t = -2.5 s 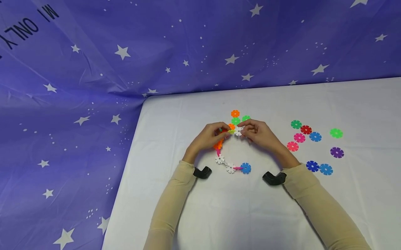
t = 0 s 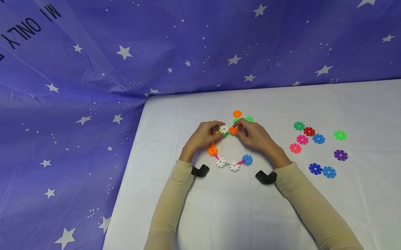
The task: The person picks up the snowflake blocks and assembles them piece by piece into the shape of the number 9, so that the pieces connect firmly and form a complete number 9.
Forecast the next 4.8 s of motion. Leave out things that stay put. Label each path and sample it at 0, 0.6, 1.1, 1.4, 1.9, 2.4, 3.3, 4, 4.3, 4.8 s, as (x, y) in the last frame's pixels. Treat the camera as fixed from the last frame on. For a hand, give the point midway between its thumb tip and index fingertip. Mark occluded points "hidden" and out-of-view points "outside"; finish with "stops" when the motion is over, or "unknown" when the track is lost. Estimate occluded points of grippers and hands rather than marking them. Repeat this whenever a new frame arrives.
white snowflake block: (224, 129) (225, 130) (227, 130) (227, 130) (224, 129) (215, 127) (216, 130) (218, 130) stops
orange snowflake block: (233, 130) (232, 130) (234, 129) (234, 129) (231, 129) (222, 126) (221, 128) (225, 129) stops
light green snowflake block: (226, 134) (226, 134) (226, 134) (226, 134) (226, 134) (226, 134) (233, 139) (237, 128) stops
right hand: (234, 131) (233, 130) (234, 130) (235, 130) (233, 128) (227, 137) (230, 139) (235, 129) stops

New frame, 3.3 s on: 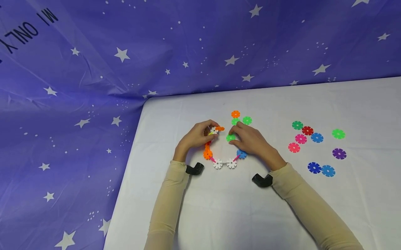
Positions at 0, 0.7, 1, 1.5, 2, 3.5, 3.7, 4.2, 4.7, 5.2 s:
chain of linked snowflake blocks: (208, 153) (208, 154) (209, 154) (209, 154) (210, 154) (212, 155) (213, 155) (213, 154) (214, 155) (217, 155)
yellow snowflake block: (211, 134) (212, 134) (212, 134) (214, 133) (215, 134) (218, 134) (219, 134) (220, 133) (220, 133) hidden
white snowflake block: (214, 131) (217, 131) (217, 131) (219, 131) (220, 131) (223, 133) (224, 132) (225, 132) (225, 132) (222, 130)
orange snowflake block: (220, 128) (223, 129) (223, 129) (225, 129) (226, 129) stops
light green snowflake block: (231, 139) (235, 128) (234, 129) (233, 128) (235, 127) stops
left hand: (218, 132) (220, 132) (221, 132) (222, 132) (222, 133) (225, 133) (226, 133) (227, 132) stops
right hand: (229, 140) (233, 129) stops

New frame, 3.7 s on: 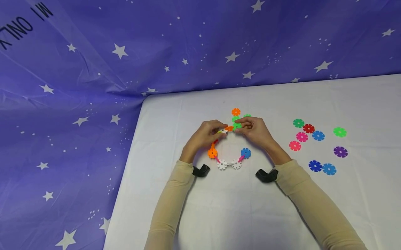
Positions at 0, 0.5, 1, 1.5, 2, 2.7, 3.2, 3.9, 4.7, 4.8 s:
white snowflake block: (224, 131) (225, 130) (225, 130) (222, 128) (223, 128) (224, 129) (221, 130) (219, 132) stops
orange snowflake block: (229, 128) (230, 127) (230, 127) (229, 126) (229, 129) (230, 127) (227, 128) (224, 129) stops
light green snowflake block: (237, 126) (238, 124) (237, 125) (237, 124) (237, 126) (237, 124) (235, 127) (230, 129) stops
light green snowflake block: (247, 116) (247, 116) (247, 116) (247, 116) (247, 116) hidden hidden (247, 120) (237, 126) (236, 126)
right hand: (234, 127) (235, 125) (235, 126) (235, 125) (234, 127) (234, 125) (238, 122) (247, 118) (238, 126) (238, 126)

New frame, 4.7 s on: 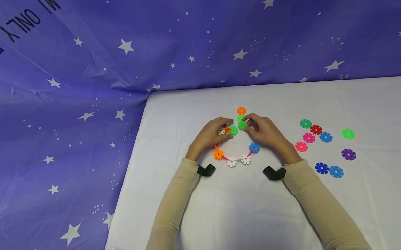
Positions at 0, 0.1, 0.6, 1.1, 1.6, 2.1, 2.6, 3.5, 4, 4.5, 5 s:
left hand: (232, 129) (231, 128) (230, 125) (231, 125) (233, 125) (232, 125) (232, 128) (230, 127) (225, 128) (215, 140) (214, 137)
right hand: (244, 125) (243, 125) (243, 125) (241, 126) (240, 128) (239, 129) (238, 128) (238, 126) (239, 127) (225, 129) (217, 134)

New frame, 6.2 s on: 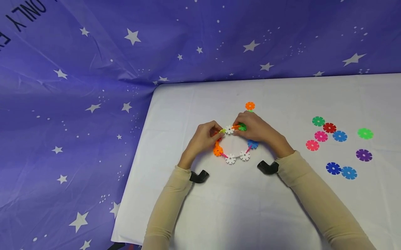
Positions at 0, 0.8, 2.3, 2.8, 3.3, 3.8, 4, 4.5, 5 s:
white snowflake block: (229, 130) (229, 127) (226, 131) (219, 131) hidden hidden hidden hidden hidden
orange snowflake block: (236, 127) (235, 126) (232, 130) (226, 128) (227, 128) (225, 128) stops
light green snowflake block: (242, 127) (241, 127) (239, 129) (233, 127) (233, 126) (231, 126) stops
light green snowflake block: (250, 114) (250, 114) (250, 114) (250, 114) (249, 116) (251, 119) (248, 123) (244, 125) (244, 126)
left hand: (222, 133) (221, 134) (226, 132) (220, 132) (238, 129) (237, 129) (235, 127) stops
right hand: (233, 131) (231, 129) (230, 130) (248, 113) (250, 118) (250, 120) (246, 124) (241, 126) (241, 126)

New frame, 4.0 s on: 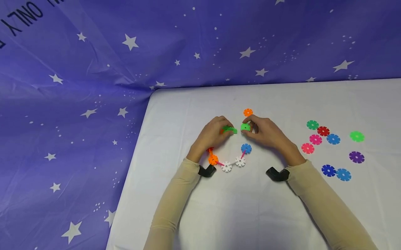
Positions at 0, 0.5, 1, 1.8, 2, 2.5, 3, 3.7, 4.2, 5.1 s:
light green snowflake block: (246, 127) (242, 129) (241, 131) (240, 131) stops
orange snowflake block: (248, 112) (248, 112) (248, 112) (248, 112) (248, 112) (248, 114) (250, 126) (245, 134) stops
right hand: (244, 128) (238, 130) (238, 130) (239, 129) (248, 120) (249, 114) (252, 124) (245, 134) (245, 135) (242, 138)

